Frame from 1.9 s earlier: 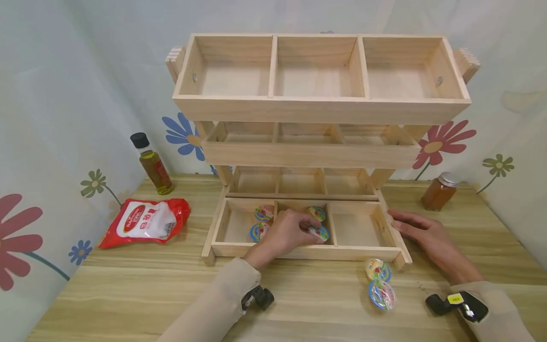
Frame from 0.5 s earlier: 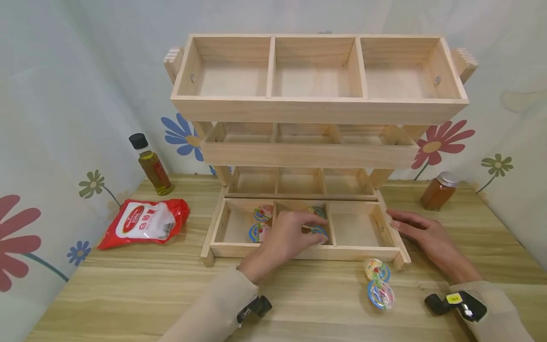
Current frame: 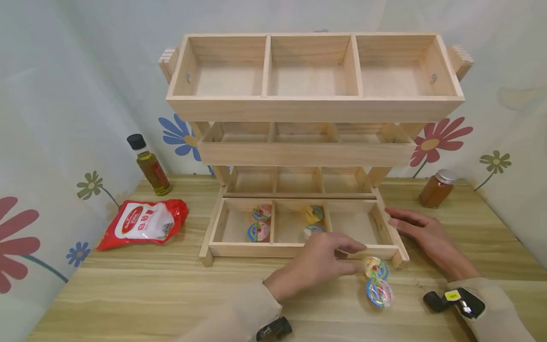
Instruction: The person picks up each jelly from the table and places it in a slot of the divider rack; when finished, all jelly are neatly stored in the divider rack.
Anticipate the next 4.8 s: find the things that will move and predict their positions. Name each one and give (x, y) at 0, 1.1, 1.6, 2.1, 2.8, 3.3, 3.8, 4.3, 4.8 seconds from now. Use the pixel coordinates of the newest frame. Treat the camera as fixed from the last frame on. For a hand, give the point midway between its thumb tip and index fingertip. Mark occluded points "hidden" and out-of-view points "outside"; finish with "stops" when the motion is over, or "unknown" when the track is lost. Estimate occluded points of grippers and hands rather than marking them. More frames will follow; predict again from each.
pink jelly cup with colorful lid: (379, 293) (382, 298) (384, 301) (384, 301) (385, 304) (386, 302) (380, 257) (368, 218) (367, 211)
left hand: (356, 256) (377, 289) (377, 290) (378, 297) (379, 304) (380, 300) (375, 256) (363, 218) (363, 210)

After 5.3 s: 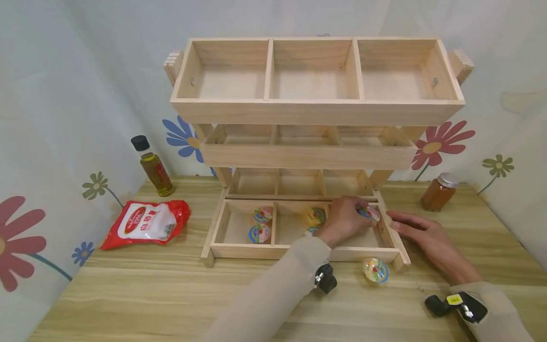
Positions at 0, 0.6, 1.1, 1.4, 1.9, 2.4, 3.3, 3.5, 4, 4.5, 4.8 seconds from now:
left hand: (364, 213) (362, 214) (357, 211) (357, 210) (368, 218) (372, 239) (371, 256) (370, 257) (368, 263) stops

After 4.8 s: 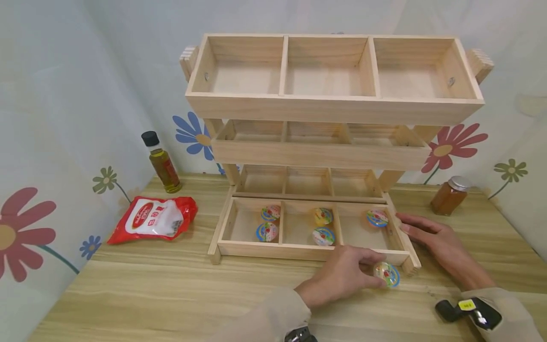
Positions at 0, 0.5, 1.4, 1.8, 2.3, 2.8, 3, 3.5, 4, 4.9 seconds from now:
yellow jelly cup with colorful lid: (387, 276) (389, 277) (392, 280) (395, 274) (396, 256) (383, 231) (382, 231) (383, 236) (385, 240) (385, 240)
left hand: (378, 269) (379, 274) (385, 280) (387, 274) (388, 254) (377, 230) (375, 230) (375, 233) stops

